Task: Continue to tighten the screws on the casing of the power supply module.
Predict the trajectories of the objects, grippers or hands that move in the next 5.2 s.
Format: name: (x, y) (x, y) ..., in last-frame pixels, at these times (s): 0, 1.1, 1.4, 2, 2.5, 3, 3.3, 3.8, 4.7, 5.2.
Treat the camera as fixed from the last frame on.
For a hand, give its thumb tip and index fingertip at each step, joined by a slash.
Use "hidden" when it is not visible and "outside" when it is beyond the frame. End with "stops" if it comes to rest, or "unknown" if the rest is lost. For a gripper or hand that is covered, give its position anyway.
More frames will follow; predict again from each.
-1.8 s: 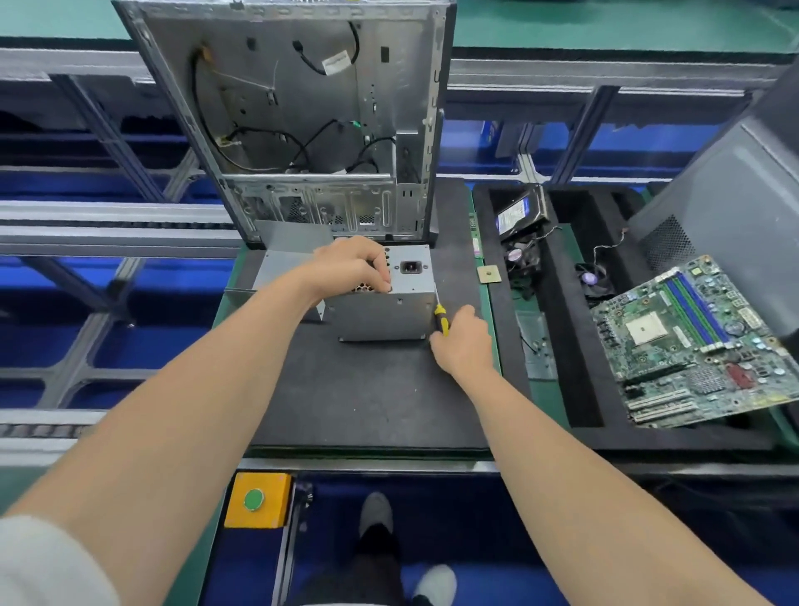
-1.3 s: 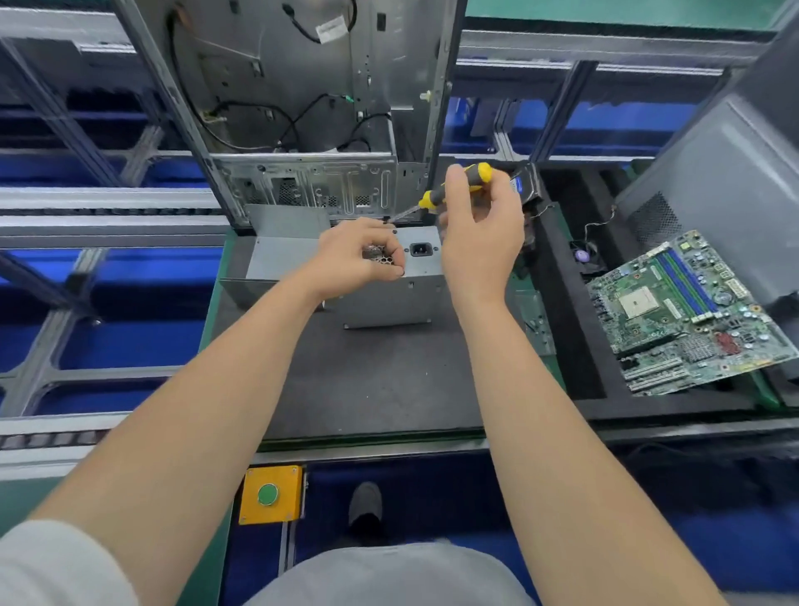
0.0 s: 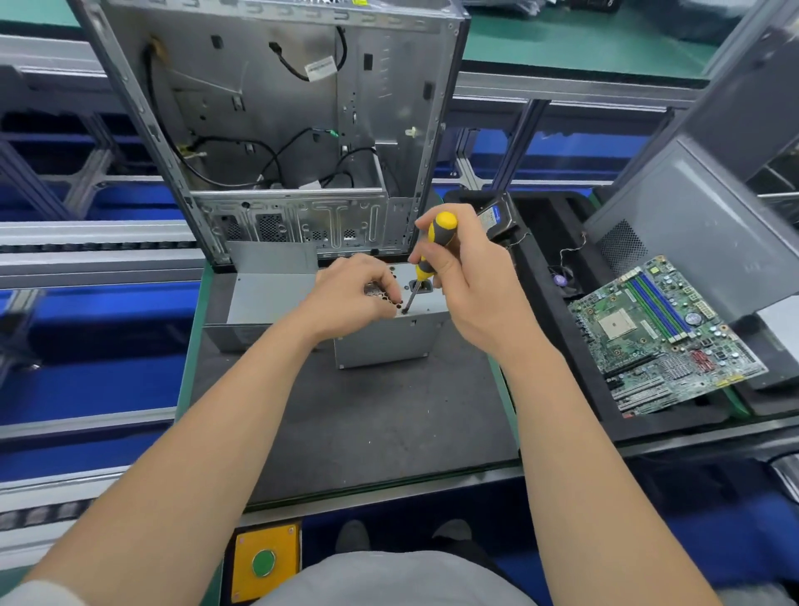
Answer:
yellow and black screwdriver: (428, 256) (433, 252) (432, 255) (429, 250) (434, 254) (435, 271) (450, 247) (441, 256) (435, 256) (420, 246)
left hand: (393, 309)/(398, 299) (404, 306)/(412, 276) (402, 306)/(412, 274) (402, 308)/(417, 269) (403, 310)/(432, 287) (403, 310)/(421, 295) (402, 311)/(417, 282) (399, 314)/(415, 289) (403, 315)/(418, 291) (402, 312)/(417, 278)
right hand: (431, 246)/(426, 228) (440, 238)/(428, 210) (438, 244)/(425, 216) (401, 233)/(432, 238) (395, 263)/(450, 252) (401, 276)/(407, 258) (437, 244)/(451, 229) (428, 254)/(441, 238) (422, 263)/(431, 238) (388, 236)/(423, 243)

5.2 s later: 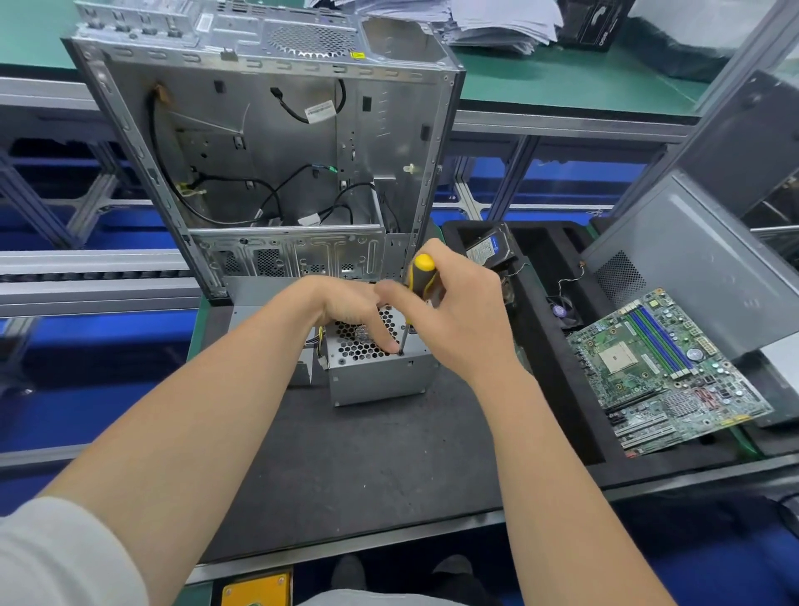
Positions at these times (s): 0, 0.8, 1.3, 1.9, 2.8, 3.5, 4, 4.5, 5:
yellow and black screwdriver: (416, 291) (420, 299) (416, 296) (412, 298) (410, 295) (425, 291) stops
right hand: (383, 282)/(419, 288) (403, 298)/(389, 267) (392, 293)/(403, 260) (395, 307)/(393, 264) (396, 305)/(385, 273) (403, 289)/(410, 275) (387, 286)/(419, 280) (390, 292)/(427, 284) (378, 295)/(422, 289)

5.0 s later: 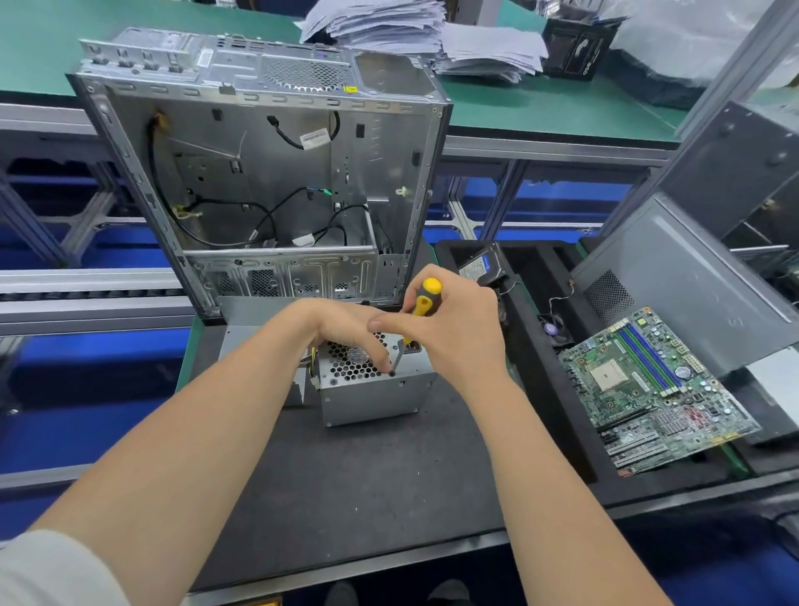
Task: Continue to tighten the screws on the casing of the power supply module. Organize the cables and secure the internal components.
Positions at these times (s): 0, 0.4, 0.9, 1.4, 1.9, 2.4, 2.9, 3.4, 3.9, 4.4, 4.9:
yellow and black screwdriver: (418, 317) (458, 302) (492, 307) (507, 334) (480, 368) (441, 397) (449, 421) stops
power supply module: (375, 379) (376, 375) (378, 379) (391, 394) (392, 418) stops
left hand: (392, 371)/(417, 335) (392, 371)/(404, 345) (398, 390)/(397, 361) (416, 430)/(422, 391) (417, 453)/(419, 427) (323, 377)/(342, 345) (354, 336)/(351, 332) (425, 309)/(423, 281) (416, 357)/(417, 354) (439, 386)/(402, 362) (423, 381)/(398, 367)
right hand: (369, 317)/(412, 311) (431, 260)/(456, 297) (475, 263)/(490, 303) (494, 302)/(505, 345) (486, 370)/(485, 376) (444, 404)/(446, 396) (390, 364)/(393, 345) (428, 339)/(439, 348) (427, 330)/(442, 341) (405, 327)/(413, 347) (425, 358)/(415, 355)

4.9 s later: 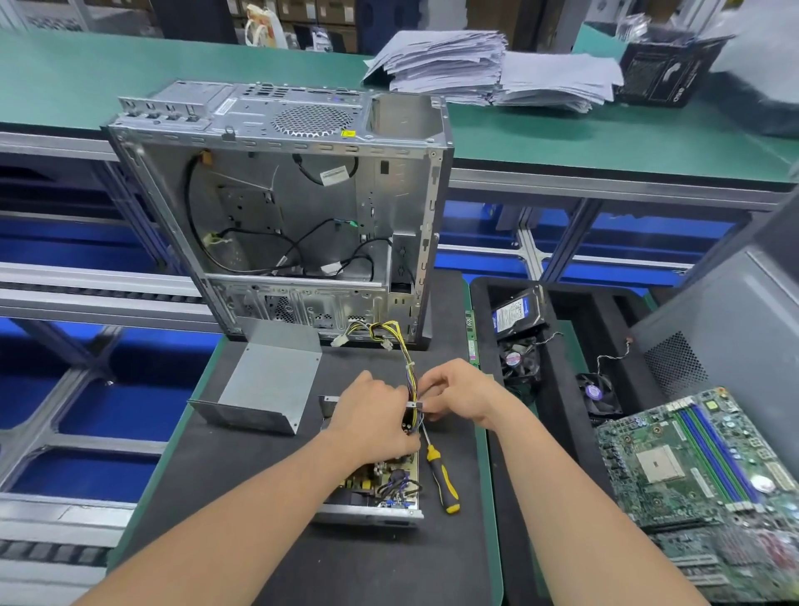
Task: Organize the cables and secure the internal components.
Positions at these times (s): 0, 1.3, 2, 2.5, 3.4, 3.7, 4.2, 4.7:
left hand: (418, 434)/(394, 413) (410, 398)/(418, 390) (512, 429)/(521, 429) (497, 436)/(487, 417) (498, 434)/(488, 414) (501, 411)/(497, 406) (442, 371)/(443, 373) (361, 376)/(360, 385)
right hand: (427, 407)/(416, 402) (446, 406)/(437, 393) (562, 438)/(553, 434) (535, 449)/(524, 441) (516, 424)/(511, 414) (519, 401)/(524, 385) (446, 378)/(455, 358) (413, 423)/(441, 432)

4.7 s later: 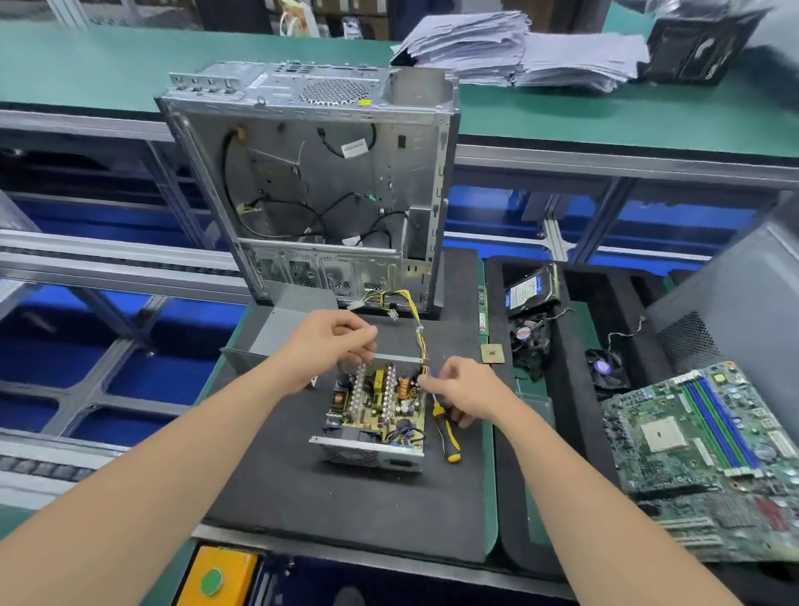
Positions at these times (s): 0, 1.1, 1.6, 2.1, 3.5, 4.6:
yellow and black screwdriver: (444, 429) (378, 326) (373, 326) (384, 325) (417, 326) (458, 332)
power supply module: (376, 414) (376, 414) (376, 414) (376, 414) (379, 412) (415, 407)
small screw: hidden (331, 314) (321, 315) (328, 314) (372, 301) (417, 300)
left hand: (373, 330)/(372, 339) (321, 317)/(319, 314) (313, 320)/(309, 316) (323, 318)/(319, 315) (367, 352)/(356, 358) (416, 308)/(414, 317)
right hand: (420, 379)/(446, 390) (381, 329)/(380, 330) (376, 329)/(374, 328) (388, 330)/(383, 323) (427, 324)/(420, 333) (464, 333)/(456, 340)

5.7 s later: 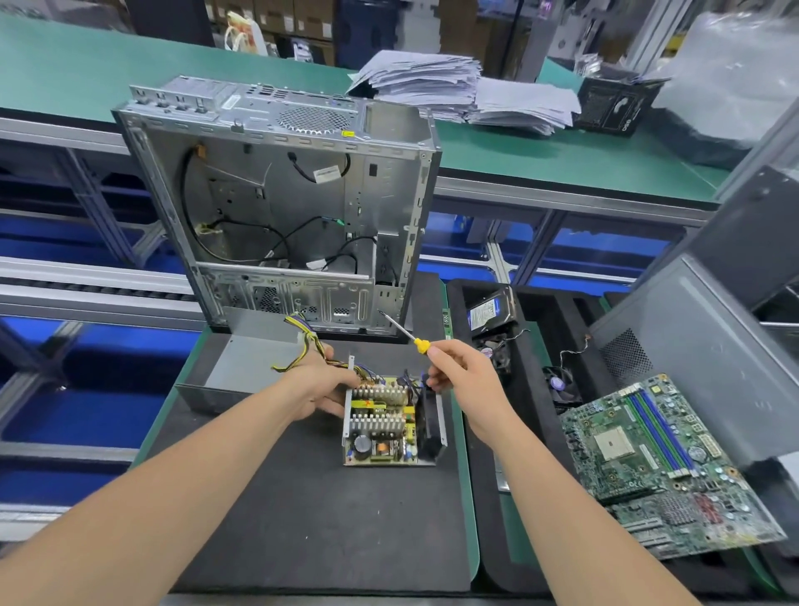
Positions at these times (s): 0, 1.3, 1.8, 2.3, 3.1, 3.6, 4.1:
yellow and black screwdriver: (424, 347) (417, 357) (415, 365) (381, 376) (349, 392) (343, 406) (340, 397)
power supply module: (392, 422) (380, 404) stops
left hand: (355, 387)/(335, 357) (340, 351)/(353, 360) (349, 404)/(360, 404) (327, 449)/(323, 430) (342, 442)/(331, 429) stops
right hand: (432, 350)/(421, 353) (417, 360)/(411, 354) (415, 350)/(418, 358) (367, 371)/(380, 373) (335, 395)/(347, 390) (331, 413)/(341, 401) (320, 418)/(325, 400)

